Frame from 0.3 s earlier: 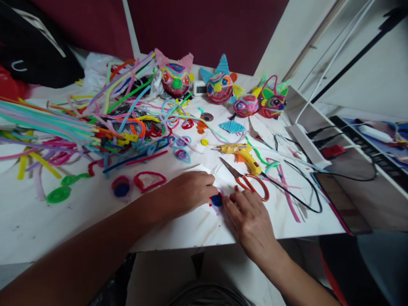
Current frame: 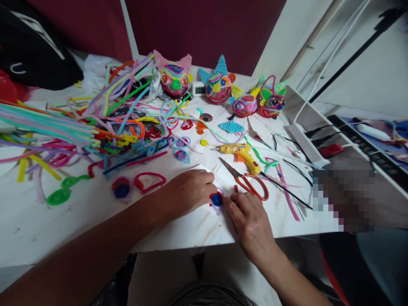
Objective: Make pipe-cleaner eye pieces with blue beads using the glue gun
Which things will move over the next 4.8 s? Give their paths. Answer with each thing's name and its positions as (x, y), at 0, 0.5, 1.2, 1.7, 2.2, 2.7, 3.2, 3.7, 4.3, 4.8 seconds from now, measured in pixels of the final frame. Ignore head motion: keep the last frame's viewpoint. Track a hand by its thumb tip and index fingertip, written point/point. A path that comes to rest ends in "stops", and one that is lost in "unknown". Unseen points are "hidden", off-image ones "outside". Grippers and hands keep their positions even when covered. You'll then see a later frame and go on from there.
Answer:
right hand: (227, 206)/(222, 201) (229, 207)/(223, 201) (227, 206)/(222, 201) (227, 205)/(222, 200) (227, 206)/(222, 198) (224, 218)/(220, 209) (233, 197)/(222, 193) (228, 196)/(220, 193) stops

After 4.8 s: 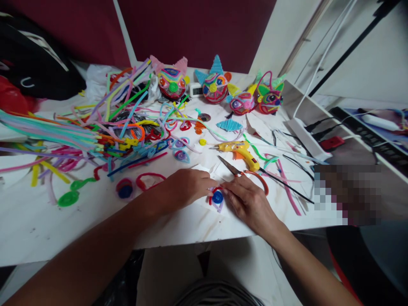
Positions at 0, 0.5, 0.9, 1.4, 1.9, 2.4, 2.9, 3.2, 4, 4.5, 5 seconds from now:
left hand: (212, 192)/(214, 192) (212, 189)/(211, 193) (213, 209)/(202, 200) (209, 192)/(208, 194) (210, 192)/(211, 193) (211, 193)/(211, 194) (212, 193)/(212, 195) (212, 193)/(213, 194) stops
right hand: (227, 192)/(219, 190) (225, 195)/(222, 197) (222, 190)/(221, 194) (226, 188)/(226, 192) (224, 189)/(224, 193) (225, 192)/(223, 189) (226, 198)/(222, 192) (227, 199)/(223, 192) (225, 198)/(223, 194) (225, 200)/(222, 197) (225, 201)/(221, 200)

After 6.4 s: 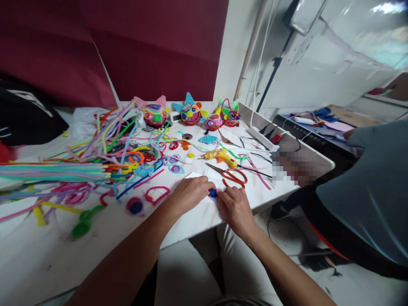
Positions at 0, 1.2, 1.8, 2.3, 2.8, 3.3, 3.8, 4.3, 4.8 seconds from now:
red-handled scissors: (226, 174) (226, 174) (226, 174) (226, 174) (239, 178) (245, 209) (242, 209) (238, 208) (236, 210)
left hand: (207, 190)/(212, 191) (213, 194)/(217, 197) (213, 196)/(217, 196) (213, 196)/(218, 196) (214, 196)/(217, 196) (215, 195)/(218, 195) (214, 194)/(218, 194) (214, 193)/(217, 193) (212, 190)/(217, 190)
right hand: (218, 197)/(216, 196) (219, 200)/(217, 202) (248, 183)/(245, 182) (235, 178)/(231, 174) (246, 188)/(241, 173) (251, 221)/(243, 200) (246, 217)/(239, 200) (243, 216)/(237, 201) (239, 215)/(235, 201)

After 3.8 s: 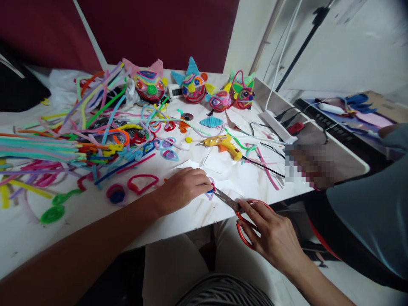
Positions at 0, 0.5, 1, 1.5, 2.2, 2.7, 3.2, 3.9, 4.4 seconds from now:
red-handled scissors: (239, 210) (235, 209) (232, 210) (230, 210) (229, 211) (228, 211) (228, 212) (225, 211) (225, 210)
right hand: (243, 219)/(238, 200) (239, 218)/(235, 200) (235, 217)/(232, 200) (232, 219)/(231, 202) (232, 219)/(229, 203) (230, 220)/(228, 203) stops

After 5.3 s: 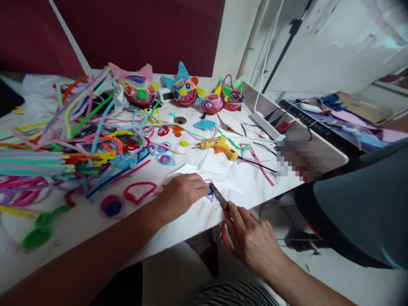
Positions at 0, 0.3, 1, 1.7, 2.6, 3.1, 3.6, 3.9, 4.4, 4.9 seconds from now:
red-handled scissors: (228, 211) (228, 211) (227, 210) (237, 198) (232, 177) stops
left hand: (209, 192)/(210, 193) (209, 192)/(210, 193) (208, 192)/(210, 194) (208, 192)/(209, 195) (209, 192)/(210, 192) (209, 189)/(210, 191) (205, 186)/(208, 185) (203, 185)/(208, 185) (203, 186)/(206, 189) (207, 189)/(206, 189)
right hand: (231, 220)/(228, 204) (230, 219)/(229, 202) (238, 225)/(229, 203) (239, 204)/(236, 193) (220, 199)/(212, 189) (219, 199)/(212, 190) (218, 198)/(211, 193) (217, 198)/(211, 193) (216, 199)/(211, 193) (218, 199)/(212, 200)

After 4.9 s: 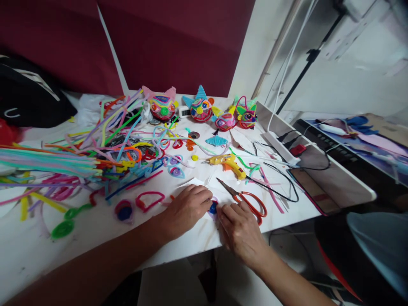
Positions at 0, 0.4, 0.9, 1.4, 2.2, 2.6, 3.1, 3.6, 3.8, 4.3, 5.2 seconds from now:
light blue leaf-shaped pipe-cleaner piece: (216, 140) (216, 140) (216, 140) (216, 140) (216, 140) (216, 140) (216, 140) (215, 134) (220, 132) (219, 141) (202, 148)
left hand: (212, 206)/(212, 206) (211, 205)/(211, 205) (210, 206)/(207, 209) (206, 207)/(207, 211) (209, 208)/(209, 209) (214, 214)/(216, 212) stops
right hand: (222, 219)/(217, 218) (220, 215)/(217, 216) (218, 217)/(218, 221) (220, 220)/(213, 221) (217, 222)/(210, 217) (219, 218)/(214, 222) (222, 152)/(218, 149) (212, 137)/(214, 136) (216, 130)/(216, 131) (220, 140)/(218, 138) unknown

